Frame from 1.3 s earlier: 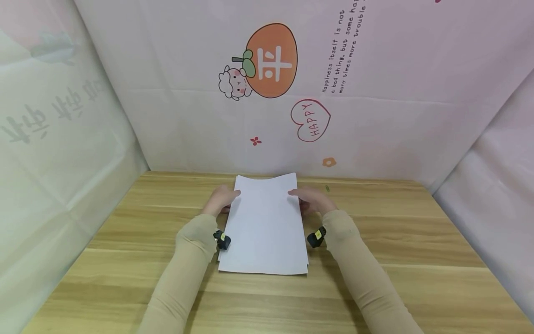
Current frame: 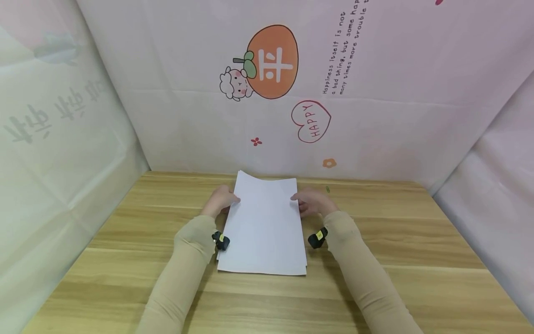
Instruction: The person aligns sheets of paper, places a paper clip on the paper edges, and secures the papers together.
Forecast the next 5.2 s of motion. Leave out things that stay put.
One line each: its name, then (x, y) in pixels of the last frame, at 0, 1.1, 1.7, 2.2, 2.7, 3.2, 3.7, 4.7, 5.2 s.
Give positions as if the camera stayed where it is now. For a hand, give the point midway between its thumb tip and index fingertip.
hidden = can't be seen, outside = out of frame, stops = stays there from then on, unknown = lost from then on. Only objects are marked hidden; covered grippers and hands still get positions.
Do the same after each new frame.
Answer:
stack of white paper sheets: (264, 224) (263, 221) (261, 217) (261, 213) (262, 206) (264, 201) (265, 195) (267, 187) (268, 183)
left hand: (241, 200) (235, 200) (233, 197) (233, 192) (233, 184) (236, 180) (236, 174) (237, 169) (238, 166)
right hand: (299, 199) (299, 203) (300, 200) (300, 196) (302, 186) (303, 181) (305, 174) (308, 165) (310, 162)

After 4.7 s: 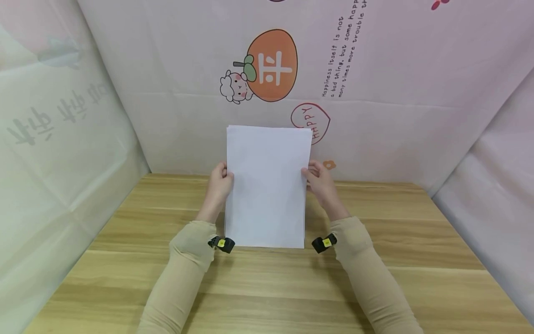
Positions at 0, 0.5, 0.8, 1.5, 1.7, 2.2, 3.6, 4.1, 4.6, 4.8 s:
stack of white paper sheets: (267, 188) (268, 185) (269, 183) (270, 175) (270, 172) (271, 170) (269, 172) (270, 176) stops
left hand: (237, 170) (238, 168) (238, 167) stops
right hand: (308, 167) (309, 163) (310, 162) (312, 158) (313, 156) (313, 156) (313, 159) (312, 159) (307, 162) (307, 164)

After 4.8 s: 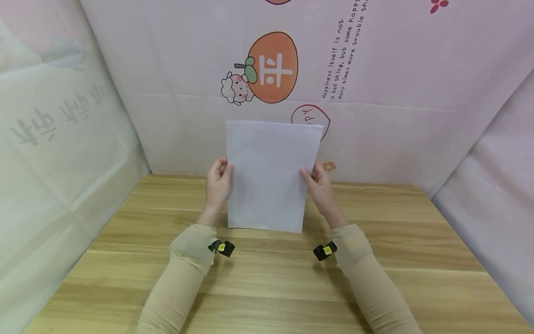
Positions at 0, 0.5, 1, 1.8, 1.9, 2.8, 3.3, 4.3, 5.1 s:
left hand: (238, 164) (239, 164) (242, 163) (244, 165) (244, 165) (241, 167) (241, 168) (241, 178) (242, 186)
right hand: (307, 165) (309, 164) (309, 161) (312, 170) (313, 172) (306, 163) (305, 166) (297, 180) (299, 191)

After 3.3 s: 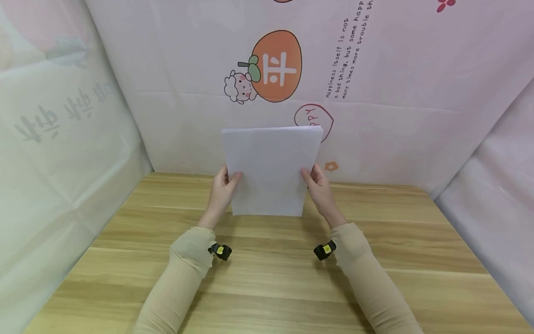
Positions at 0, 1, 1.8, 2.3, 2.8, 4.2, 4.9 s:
left hand: (244, 167) (243, 178) (244, 185) (245, 185) (245, 184) (245, 179) (244, 173)
right hand: (307, 165) (299, 180) (301, 191) (301, 190) (302, 190) (302, 183) (305, 174)

